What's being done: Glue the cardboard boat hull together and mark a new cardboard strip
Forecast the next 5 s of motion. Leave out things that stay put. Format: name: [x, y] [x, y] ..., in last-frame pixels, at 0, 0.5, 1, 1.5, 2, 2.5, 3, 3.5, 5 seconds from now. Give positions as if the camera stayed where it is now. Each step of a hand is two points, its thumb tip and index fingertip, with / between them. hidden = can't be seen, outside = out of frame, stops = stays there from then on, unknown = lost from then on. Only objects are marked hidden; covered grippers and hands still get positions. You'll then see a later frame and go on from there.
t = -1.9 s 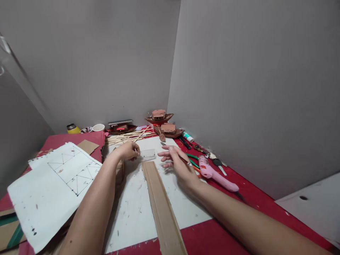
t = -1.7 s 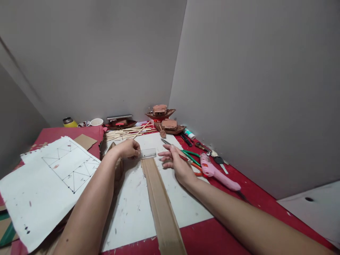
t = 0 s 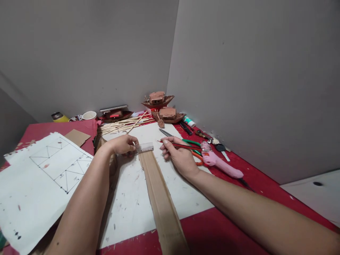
clear plastic ruler: [140, 149] [140, 148] [139, 149] [139, 150] [139, 150] [139, 150] [139, 150] [139, 149] [146, 136]
red pencil: [180, 145] [180, 144] [174, 144] [166, 147] [166, 147] [165, 147] [165, 147] [165, 148] [201, 144]
left hand: [136, 151]/[138, 152] [137, 151]/[138, 151] [136, 151]/[137, 151] [136, 152]/[137, 151] [136, 152]/[137, 151] [134, 151]/[137, 152] [134, 152]/[137, 152] [135, 152]/[138, 152] [138, 140]/[143, 140]
right hand: [164, 139]/[163, 141] [167, 137]/[164, 142] [157, 146]/[157, 147] [151, 150]/[151, 152] [151, 150]/[152, 151] [151, 150]/[151, 152] [151, 151]/[150, 153] [151, 151]/[150, 153] [174, 141]/[169, 142]

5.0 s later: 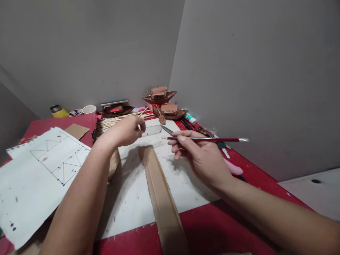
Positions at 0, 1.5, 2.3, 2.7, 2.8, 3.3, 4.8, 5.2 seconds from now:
clear plastic ruler: [148, 131] [146, 153] [147, 152] [153, 156] [153, 153] [138, 147] [152, 156] [153, 156]
red pencil: [205, 140] [202, 151] [208, 152] [213, 150] [214, 151] [227, 152] [218, 154] [216, 154]
left hand: [140, 135]/[144, 135] [140, 154]/[143, 157] [138, 157]/[143, 155] [144, 159]/[146, 159] [144, 160]/[147, 159] [126, 160]/[131, 156] [144, 156]/[148, 158] [145, 156]/[150, 157]
right hand: [177, 136]/[172, 137] [177, 147]/[173, 148] [180, 147]/[176, 150] [184, 145]/[179, 148] [185, 145]/[180, 147] [192, 144]/[186, 146] [184, 149]/[179, 149] [183, 150]/[179, 149]

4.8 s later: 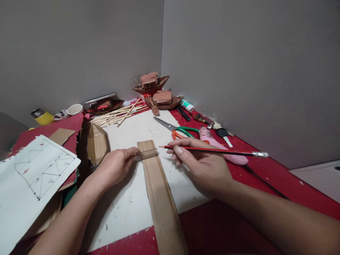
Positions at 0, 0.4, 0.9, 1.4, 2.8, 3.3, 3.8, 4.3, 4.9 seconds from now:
clear plastic ruler: [143, 155] [144, 155] [144, 155] [143, 156] [143, 155] [143, 155] [136, 141] [144, 157] [163, 126]
red pencil: [212, 150] [211, 151] [202, 153] [180, 156] [178, 158] [178, 157] [191, 153] [186, 187] [192, 162]
left hand: [134, 157]/[140, 158] [135, 157]/[141, 157] [136, 157]/[142, 156] [137, 157]/[142, 157] [137, 157]/[142, 156] [138, 156]/[142, 157] [131, 147]/[134, 144] [139, 147]/[136, 149] [139, 152]/[139, 144]
right hand: [174, 147]/[169, 147] [173, 148]/[168, 147] [168, 151]/[162, 151] [160, 158]/[156, 160] [158, 159]/[155, 161] [158, 159]/[155, 161] [166, 149]/[160, 148] [154, 180]/[150, 174] [168, 148]/[165, 151]

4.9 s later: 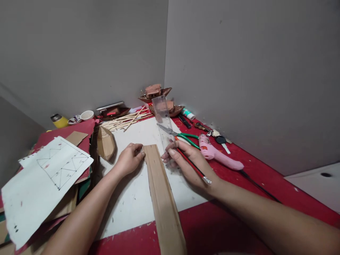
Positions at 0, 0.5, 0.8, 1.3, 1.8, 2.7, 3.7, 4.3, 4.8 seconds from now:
clear plastic ruler: [166, 131] [168, 130] [183, 133] [160, 155] [161, 163] [163, 160] stops
red pencil: [190, 163] [191, 151] [202, 150] [183, 161] [189, 178] [193, 179] [194, 178] [193, 178] [211, 175]
long cardboard strip: [162, 198] [156, 195] [178, 184] [186, 190] stops
left hand: [144, 154]/[144, 147] [129, 140]/[127, 139] [133, 144]/[132, 141] [137, 160]/[136, 149] [158, 175]/[153, 156] [161, 178]/[156, 158] stops
right hand: [170, 150]/[167, 153] [177, 144]/[172, 146] [185, 140]/[177, 129] [173, 164]/[162, 151] [180, 171]/[173, 166] [181, 168]/[173, 163] [179, 170]/[170, 164] [179, 170]/[171, 165] [183, 160]/[168, 152]

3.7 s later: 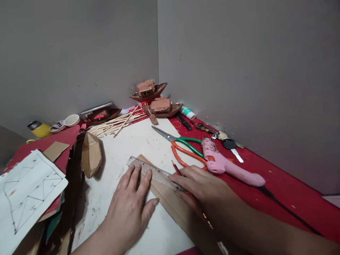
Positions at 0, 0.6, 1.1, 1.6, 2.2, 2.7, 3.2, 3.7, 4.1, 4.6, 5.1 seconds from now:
clear plastic ruler: [158, 175] [157, 175] [157, 176] [149, 178] [149, 180] [151, 181] [152, 182] [153, 182] [157, 189] [152, 185] [138, 185]
red pencil: [197, 202] [196, 202] [226, 222] [156, 153] [154, 153] [152, 149] [160, 155] [160, 164] [192, 196] [197, 221] [200, 241]
left hand: [155, 199]/[151, 172] [156, 201]/[150, 172] [155, 201]/[149, 174] [155, 203]/[149, 176] [156, 205]/[150, 176] [156, 205]/[149, 175] [155, 204]/[149, 175] [154, 204]/[148, 175] [152, 210]/[147, 182] [153, 204]/[144, 177] [147, 195]/[137, 170]
right hand: [177, 190]/[166, 182] [177, 189]/[167, 182] [180, 189]/[160, 174] [135, 157]/[141, 158] [136, 157]/[141, 161] [142, 161]/[143, 165] [152, 164]/[153, 170] [153, 168]/[155, 177] [175, 192]/[170, 173] [179, 208]/[168, 187] [167, 218]/[152, 204]

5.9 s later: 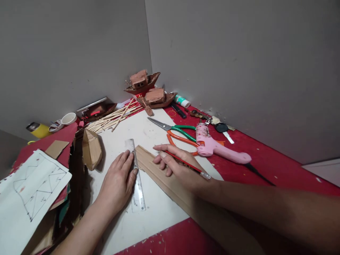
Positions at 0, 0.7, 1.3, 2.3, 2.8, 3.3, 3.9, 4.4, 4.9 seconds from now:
clear plastic ruler: [136, 175] [135, 177] [133, 180] [132, 179] [132, 180] [132, 180] [128, 182] [115, 189] [112, 212]
red pencil: [183, 161] [182, 160] [156, 137] [152, 141] [151, 143] [150, 143] [159, 140] [156, 169] [140, 173]
long cardboard strip: [183, 195] [183, 195] [183, 195] [183, 195] [183, 195] [183, 195] [183, 195] [176, 196] [146, 214]
left hand: [135, 170]/[134, 154] [134, 171]/[134, 155] [134, 172]/[133, 156] [136, 173]/[134, 156] [136, 173]/[134, 156] [136, 173]/[134, 156] [134, 172]/[131, 160] [125, 174]/[128, 165] [112, 166]/[123, 158]
right hand: [160, 151]/[153, 149] [160, 152]/[154, 149] [141, 138]/[138, 143] [139, 147]/[139, 150] [138, 149]/[138, 151] [138, 152]/[139, 157] [140, 145]/[139, 150] [151, 171]/[149, 162] [118, 171]/[125, 160]

